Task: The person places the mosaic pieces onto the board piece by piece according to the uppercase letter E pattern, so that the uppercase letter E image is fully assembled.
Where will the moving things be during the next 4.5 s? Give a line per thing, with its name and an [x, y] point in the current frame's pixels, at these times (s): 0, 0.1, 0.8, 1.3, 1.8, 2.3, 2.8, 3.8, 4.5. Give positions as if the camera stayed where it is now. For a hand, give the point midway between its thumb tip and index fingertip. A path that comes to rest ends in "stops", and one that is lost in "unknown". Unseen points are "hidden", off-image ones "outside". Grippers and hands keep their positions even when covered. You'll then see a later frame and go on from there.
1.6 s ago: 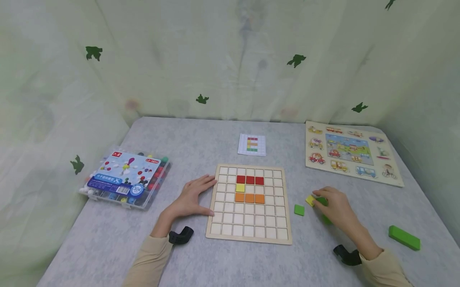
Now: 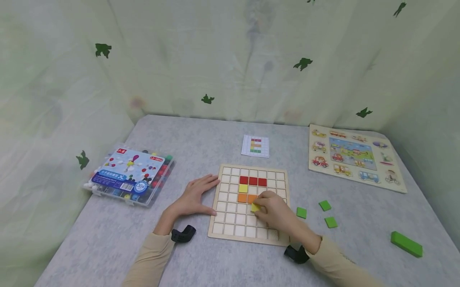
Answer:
yellow square tile: [255, 207] [251, 208] [241, 208] stops
green square tile: [301, 213] [301, 213] [301, 213] [301, 213] [301, 213] [300, 212] [301, 211] [272, 211] [247, 218]
right hand: [247, 207] [244, 208] [235, 209] [241, 204] [271, 202] [293, 207] [294, 210] [265, 213] [239, 220]

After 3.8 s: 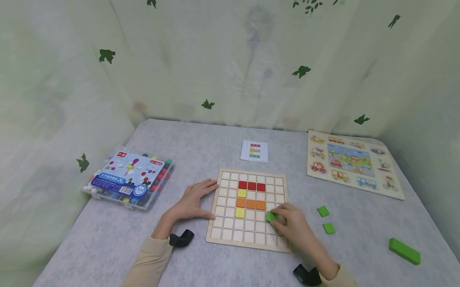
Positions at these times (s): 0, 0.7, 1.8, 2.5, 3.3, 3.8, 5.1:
green square tile: [271, 216] [245, 224] [239, 224] stops
green square tile: [323, 211] [323, 211] [323, 211] [323, 211] [324, 211] [323, 211] [264, 220]
right hand: [264, 218] [238, 225] [232, 224] [268, 210] [312, 210] [315, 211] [256, 220]

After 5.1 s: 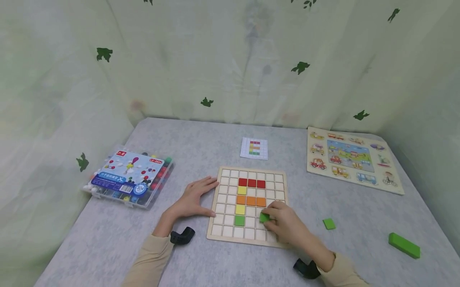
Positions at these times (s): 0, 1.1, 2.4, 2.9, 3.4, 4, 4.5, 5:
green square tile: [264, 217] [251, 222] stops
green square tile: [329, 224] [329, 224] [329, 224] [329, 224] [329, 224] [329, 224] [328, 225] [297, 222]
right hand: [256, 217] [243, 223] [288, 215] [314, 219] [317, 227] [321, 227] [319, 226] [289, 224]

